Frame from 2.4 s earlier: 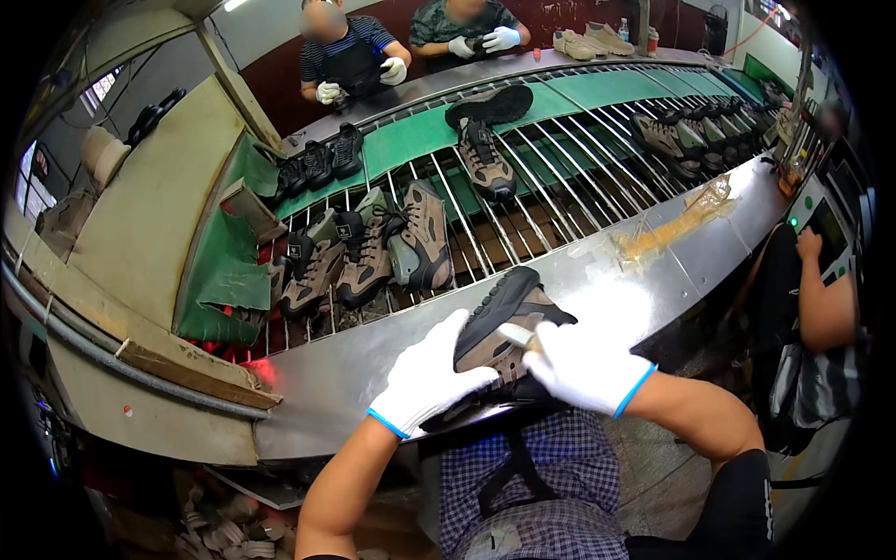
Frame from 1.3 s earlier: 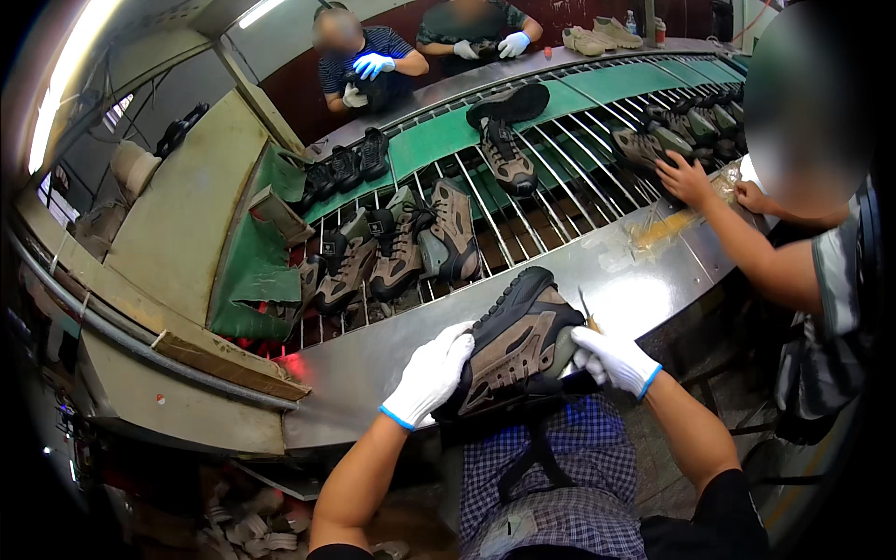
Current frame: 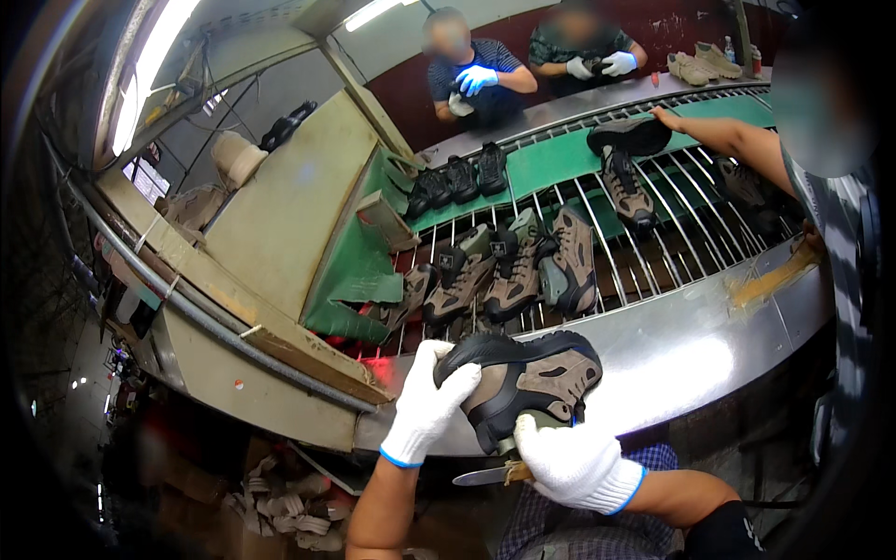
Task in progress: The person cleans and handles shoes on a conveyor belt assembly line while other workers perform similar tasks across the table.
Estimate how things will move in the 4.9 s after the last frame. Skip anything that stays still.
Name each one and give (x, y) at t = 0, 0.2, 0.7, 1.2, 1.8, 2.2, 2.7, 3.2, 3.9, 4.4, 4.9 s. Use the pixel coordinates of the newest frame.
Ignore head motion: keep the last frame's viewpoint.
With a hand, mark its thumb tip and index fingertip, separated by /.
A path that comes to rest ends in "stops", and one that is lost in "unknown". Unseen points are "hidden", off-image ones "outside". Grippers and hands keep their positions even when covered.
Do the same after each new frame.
brown hiking shoe with black sole: (521, 381) (520, 400) (579, 376) (571, 382) (565, 384) (562, 390) (560, 388) (555, 395) (587, 316) (613, 418) (590, 427)
wooden-handled knife: (504, 473) (488, 486) (578, 367) (567, 396) (561, 396) (548, 402) (539, 410) (607, 389) (684, 357) stops
left hand: (474, 368)/(459, 353) (466, 400)/(452, 387) (567, 393)/(542, 337) (563, 405)/(537, 341) (559, 404)/(536, 341) (551, 410)/(539, 346) (544, 413)/(537, 354) (503, 456)/(464, 423) (555, 375)/(508, 321) (638, 496)/(661, 475) (560, 512)/(586, 498)
right hand: (529, 455)/(521, 421) (511, 477)/(501, 449) (584, 377)/(604, 363) (569, 397)/(592, 383) (563, 393)/(583, 384) (555, 415)/(576, 399) (540, 421)/(569, 408) (605, 372)/(588, 335) (588, 323)/(596, 271) (674, 429)/(677, 395) (605, 435)/(591, 429)

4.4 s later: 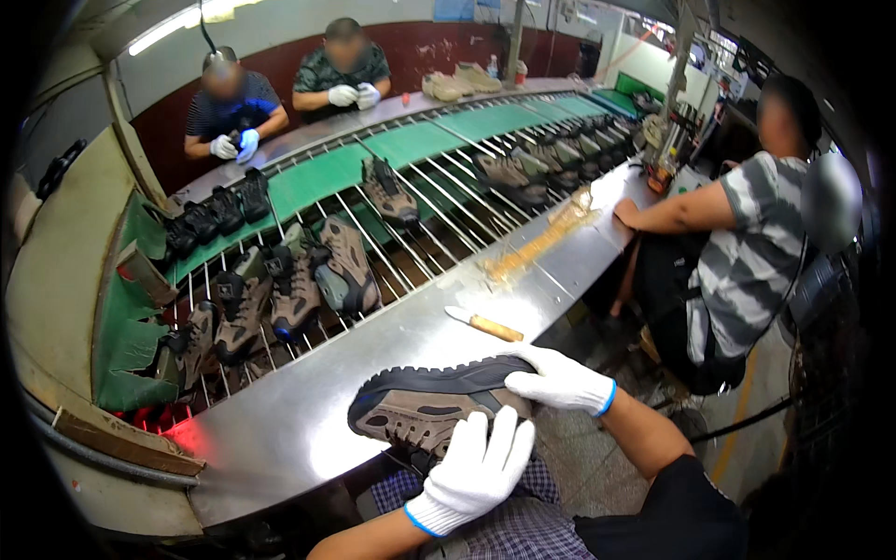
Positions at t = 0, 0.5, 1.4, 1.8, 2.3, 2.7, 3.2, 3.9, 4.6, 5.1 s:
brown hiking shoe with black sole: (437, 406) (419, 423) (479, 188) stops
black rubber sole: hidden hidden hidden (167, 254) (167, 254) hidden hidden (143, 231) (160, 228) (194, 215)
black rubber sole: hidden hidden hidden hidden hidden hidden hidden (129, 240) (150, 241) (174, 227)
black rubber sole: (178, 235) (178, 235) (178, 235) (178, 235) (178, 235) (155, 221) (192, 222) (181, 248) stops
left hand: (512, 450)/(521, 423) (446, 499)/(461, 475) (236, 406)/(209, 388) (219, 276)/(208, 255) (216, 243)/(205, 235) (165, 244)/(154, 238) (196, 251)/(185, 244) (146, 259)/(135, 260) (170, 239)/(156, 237) (193, 287)/(174, 277)
right hand: (507, 383)/(493, 357) (440, 417)/(422, 420) (327, 345)/(324, 339) (260, 415)/(254, 408) (258, 375)/(257, 377) (248, 377)/(246, 378) (253, 394)/(250, 392) (248, 398)/(245, 397) (237, 405)/(233, 404) (239, 407)/(234, 400)

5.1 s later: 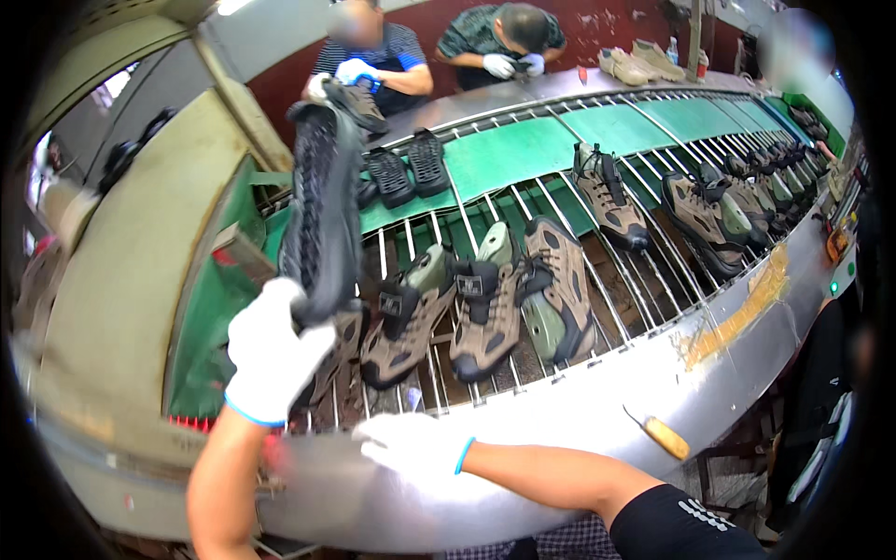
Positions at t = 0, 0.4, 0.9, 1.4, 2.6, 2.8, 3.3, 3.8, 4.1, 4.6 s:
brown hiking shoe upper: (406, 322) (406, 322) (406, 322) (406, 322) (406, 322) (406, 322) (406, 322) (433, 315) (394, 314) outside
black rubber sole: (333, 210) (365, 488) (430, 494) stops
black rubber sole: (302, 210) (303, 493) (290, 490) stops
left hand: (326, 320)/(296, 303) (382, 550)/(373, 552) outside/(413, 534) (388, 501)/(366, 487) (388, 493)/(373, 485) (382, 497)/(368, 487) (386, 499)/(372, 492) (391, 504)/(377, 495) (382, 493)/(365, 480) outside/(541, 547)
right hand: (367, 451)/(360, 434) (458, 420)/(461, 398) (600, 285)/(615, 229) (632, 235)/(636, 175) (564, 335)/(579, 284) (486, 321)/(490, 244) (380, 353)/(358, 302) (447, 295)/(426, 285) (429, 322)/(434, 288) (635, 523)/(572, 521)

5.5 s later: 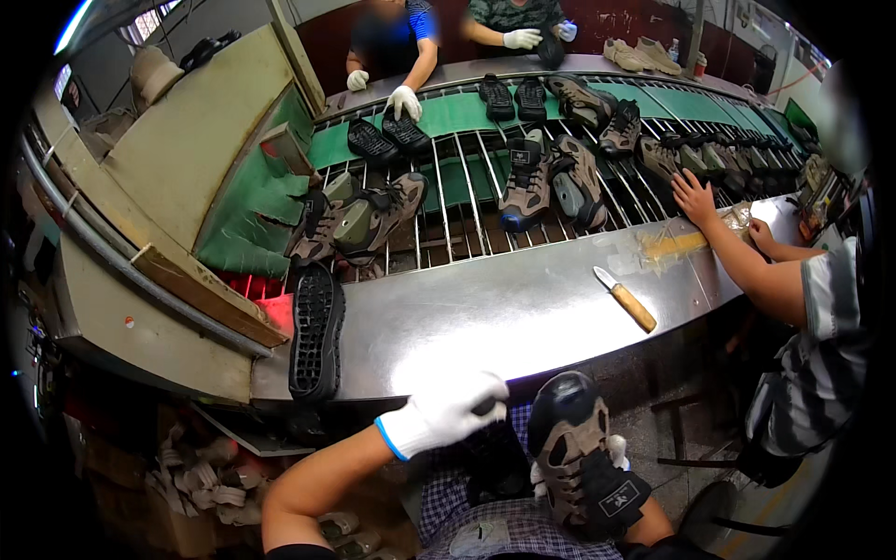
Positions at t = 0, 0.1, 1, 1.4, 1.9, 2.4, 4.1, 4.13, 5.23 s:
brown hiking shoe upper: (581, 455) (575, 461) (571, 451) (569, 454) (564, 454) (555, 445) (593, 452) (593, 454) (467, 443)
black rubber sole: (493, 455) (493, 455) (564, 371) (566, 371) (569, 371) (551, 376) (579, 404) (579, 406) (504, 414)
left hand: (494, 407)/(504, 392) (495, 374)/(495, 368) (567, 365)/(560, 379) (563, 374)/(558, 383) (558, 379)/(552, 388) (509, 392)/(518, 377) (555, 429)/(588, 369) (556, 432)/(588, 371) (441, 392)/(448, 342)
right hand: (621, 435)/(542, 453) (608, 438)/(534, 460) (597, 436)/(534, 453) (591, 436)/(529, 451) (587, 443)/(531, 454) (573, 454)/(526, 452) (626, 462)/(561, 474) (626, 463)/(561, 475) (505, 474)/(512, 429)

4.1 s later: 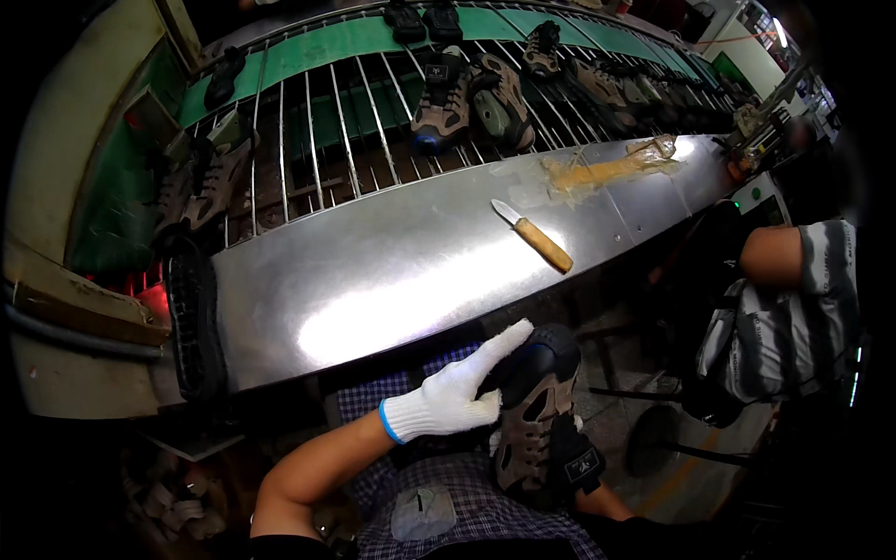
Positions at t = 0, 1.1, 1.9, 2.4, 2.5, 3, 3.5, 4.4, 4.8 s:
brown hiking shoe upper: (540, 416) (393, 422) (392, 422) (390, 429) (392, 432) (374, 427) (402, 456) (454, 418) (403, 421)
black rubber sole: (518, 371) (418, 369) (403, 385) (421, 392) (425, 402) (392, 377) (397, 403) (491, 425) (472, 427)
left hand: (493, 396)/(520, 323) (349, 369)/(347, 304) (358, 389)/(362, 335) (372, 322)/(377, 314) (374, 318)/(377, 311) (310, 312)/(332, 305) (288, 333)/(326, 309) (462, 438)/(439, 362) (370, 386)/(367, 362)
right hand: (575, 416)/(506, 436) (446, 454)/(441, 399) (369, 351)/(361, 321) (406, 357)/(394, 323) (403, 364)/(388, 327) (412, 432)/(400, 377) (351, 437)/(329, 349) (438, 389)/(422, 329) (514, 437)/(503, 436)

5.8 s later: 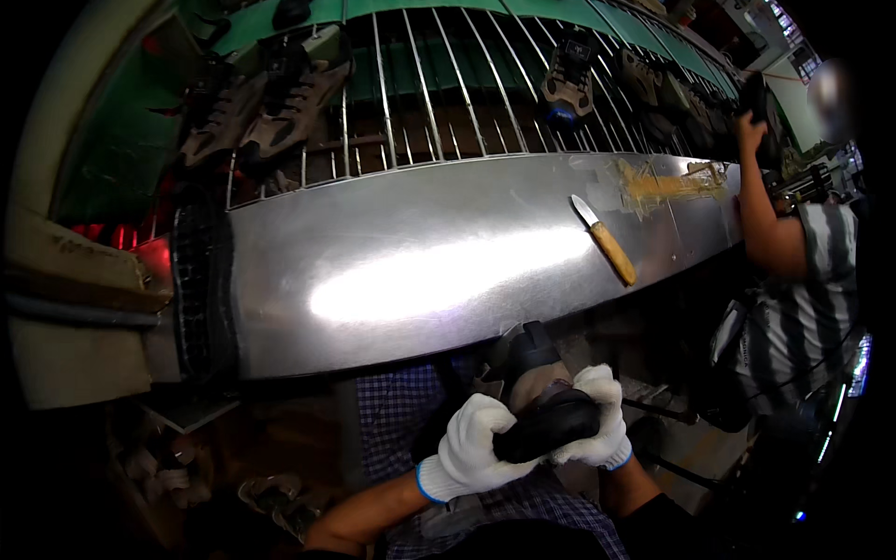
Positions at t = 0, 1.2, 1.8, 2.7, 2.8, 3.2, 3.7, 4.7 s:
wooden-handled knife: (603, 239) (603, 239) (603, 239) (607, 229) (592, 247) (366, 390) (509, 309) (403, 455)
brown hiking shoe upper: (539, 392) (469, 477) (490, 502) (409, 291) (419, 288) (420, 286) (417, 292) (281, 351)
black rubber sole: (549, 424) (484, 522) (504, 536) (397, 244) (399, 243) (393, 245) (400, 255) (198, 301)
left hand: (542, 445)/(511, 425) (447, 424)/(470, 432) (465, 460)/(484, 454) (361, 347)/(315, 234) (380, 361)/(330, 251) (378, 355)/(329, 262) (379, 356)/(344, 260) (186, 345)/(172, 276)
right hand: (542, 466)/(574, 392) (487, 539)/(476, 486) (512, 540)/(499, 457) (604, 240)/(606, 226) (581, 255)/(581, 235) (387, 395)/(408, 372) (475, 306)/(481, 306) (385, 448)/(372, 385)

